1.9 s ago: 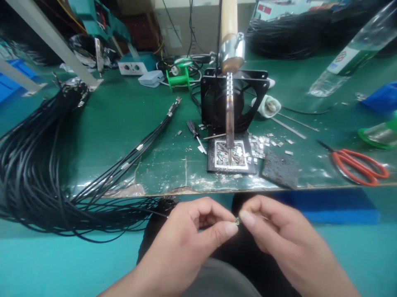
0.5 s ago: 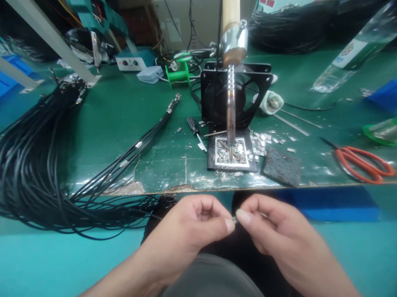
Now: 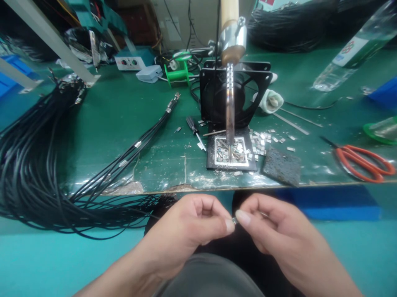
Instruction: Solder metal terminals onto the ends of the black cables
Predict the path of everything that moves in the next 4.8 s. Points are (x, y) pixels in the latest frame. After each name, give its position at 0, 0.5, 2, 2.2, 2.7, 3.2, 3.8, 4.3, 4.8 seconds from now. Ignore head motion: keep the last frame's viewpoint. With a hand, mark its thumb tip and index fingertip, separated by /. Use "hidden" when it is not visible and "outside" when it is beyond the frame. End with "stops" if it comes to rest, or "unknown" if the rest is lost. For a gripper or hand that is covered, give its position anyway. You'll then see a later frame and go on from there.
black cable with metal terminal: (234, 220) (238, 216) (236, 212) (236, 213) (235, 219) (235, 221) (234, 210) (229, 217) (229, 217)
left hand: (238, 226)/(228, 230) (243, 225)/(236, 219) (231, 217)/(236, 224) (230, 214)/(232, 223) (227, 217)/(234, 226) (226, 222)/(234, 230) (222, 217)/(232, 221) (228, 221)/(228, 223) (231, 217)/(225, 226)
right hand: (233, 212)/(242, 226) (238, 209)/(246, 225) (239, 206)/(245, 226) (238, 204)/(243, 222) (255, 221)/(241, 217) (244, 219)/(237, 220) (245, 208)/(243, 218) (234, 206)/(240, 229) (231, 208)/(240, 234)

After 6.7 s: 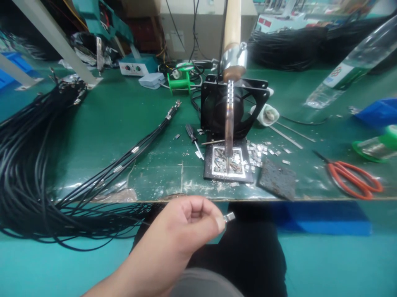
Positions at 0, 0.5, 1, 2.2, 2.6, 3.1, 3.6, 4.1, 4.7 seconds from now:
black cable with metal terminal: (228, 218) (229, 194) (229, 182) (229, 177) (229, 176) (229, 175) stops
thin solder wire: hidden hidden (239, 192) (231, 181) (231, 180) stops
left hand: (230, 221)/(221, 232) (228, 193)/(221, 204) (228, 186)/(221, 194) (228, 178)/(220, 188) (227, 178)/(219, 189) (227, 175)/(220, 186) stops

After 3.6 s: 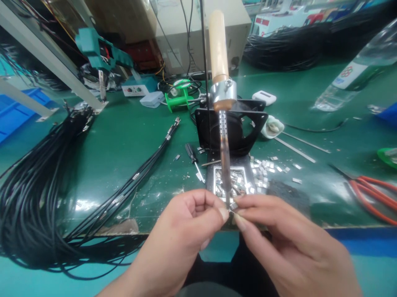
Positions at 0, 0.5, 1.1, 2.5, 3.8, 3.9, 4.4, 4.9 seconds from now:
black cable with metal terminal: (231, 208) (231, 208) (232, 207) (237, 238) (237, 252) (236, 252) (240, 250) (235, 253)
thin solder wire: (234, 213) (233, 213) (233, 212) (241, 225) (244, 237) (244, 237) (242, 238) (240, 236)
left hand: (231, 210)/(224, 223) (230, 209)/(225, 222) (231, 209)/(224, 222) (242, 245)/(230, 253) (225, 258)/(235, 263) (225, 259)/(235, 265) (216, 268)/(243, 261) (238, 257)/(242, 275)
right hand: (248, 218)/(240, 224) (247, 217)/(239, 221) (247, 219)/(240, 224) (244, 226)/(249, 231) (243, 242)/(253, 264) (241, 239)/(251, 261) (240, 242)/(247, 261) (241, 248)/(245, 258)

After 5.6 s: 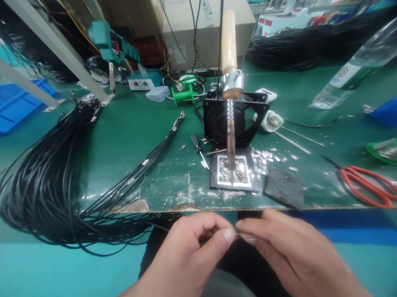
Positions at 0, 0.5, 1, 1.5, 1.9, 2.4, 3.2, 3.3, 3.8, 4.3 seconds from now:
black cable with metal terminal: (236, 232) (236, 232) (234, 227) (235, 226) (235, 225) (237, 216) (233, 197) (234, 196) (235, 189) (234, 189)
thin solder wire: (244, 233) (244, 233) (251, 224) (251, 223) (251, 222) (245, 213) (247, 198) (243, 196) (237, 194) (236, 194)
left hand: (236, 229)/(237, 245) (236, 228)/(234, 245) (238, 223)/(231, 242) (236, 225)/(228, 242) (235, 225)/(227, 240) (234, 218)/(227, 231) (230, 200)/(227, 212) (231, 198)/(228, 210) (231, 194)/(231, 204) (230, 192)/(229, 203)
right hand: (252, 233)/(238, 227) (249, 234)/(242, 234) (238, 226)/(234, 240) (237, 223)/(236, 239) (240, 222)/(237, 238) (249, 218)/(245, 221) (251, 202)/(247, 197) (250, 202)/(246, 201) (245, 198)/(242, 199) (244, 199)/(241, 199)

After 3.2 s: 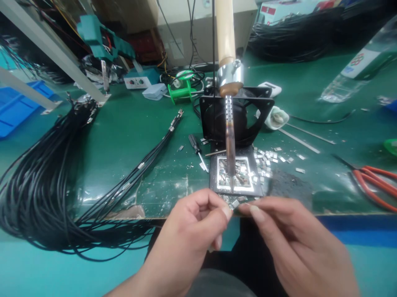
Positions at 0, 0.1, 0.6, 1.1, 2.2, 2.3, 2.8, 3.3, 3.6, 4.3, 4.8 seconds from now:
black cable with metal terminal: (234, 205) (235, 203) (236, 196) stops
thin solder wire: (249, 205) (245, 204) (238, 201) (237, 201) (236, 198) (236, 197) (236, 197) (237, 200) stops
left hand: (230, 208)/(227, 222) (231, 206)/(228, 220) (232, 201)/(231, 213) (230, 199)/(229, 211) (232, 196)/(230, 207) (232, 196)/(230, 208) (229, 199)/(229, 209) (231, 197)/(228, 211) (227, 203)/(228, 209) stops
right hand: (254, 210)/(249, 205) (252, 211)/(248, 209) (247, 206)/(244, 207) (246, 207)/(243, 207) (248, 201)/(243, 203) (248, 200)/(243, 202) (246, 200)/(241, 202) (246, 204)/(241, 207) stops

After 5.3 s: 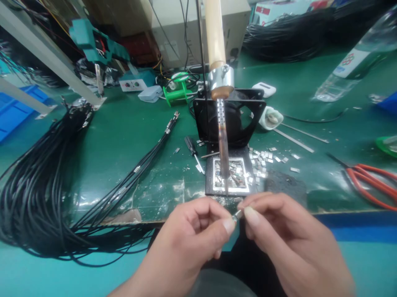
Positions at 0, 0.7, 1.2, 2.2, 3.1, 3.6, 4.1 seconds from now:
black cable with metal terminal: (236, 216) (235, 234) (239, 235) (236, 269) (236, 253) (234, 255) (227, 243)
thin solder wire: (244, 209) (240, 219) (239, 224) hidden hidden hidden hidden
dark grey sponge pad: (287, 186) (287, 186) (287, 186) (287, 186) (287, 186) (284, 197) (235, 206)
left hand: (238, 220)/(232, 235) (233, 238)/(233, 243) (220, 256)/(241, 248) (225, 263)/(227, 266) (226, 255)/(230, 267) (223, 253)/(229, 266) (218, 245)/(222, 267)
right hand: (251, 213)/(248, 219) (242, 222)/(247, 227) (238, 230)/(240, 240) (249, 255)/(231, 261) (265, 251)/(251, 240) (297, 202)/(308, 195) (239, 204)/(242, 195)

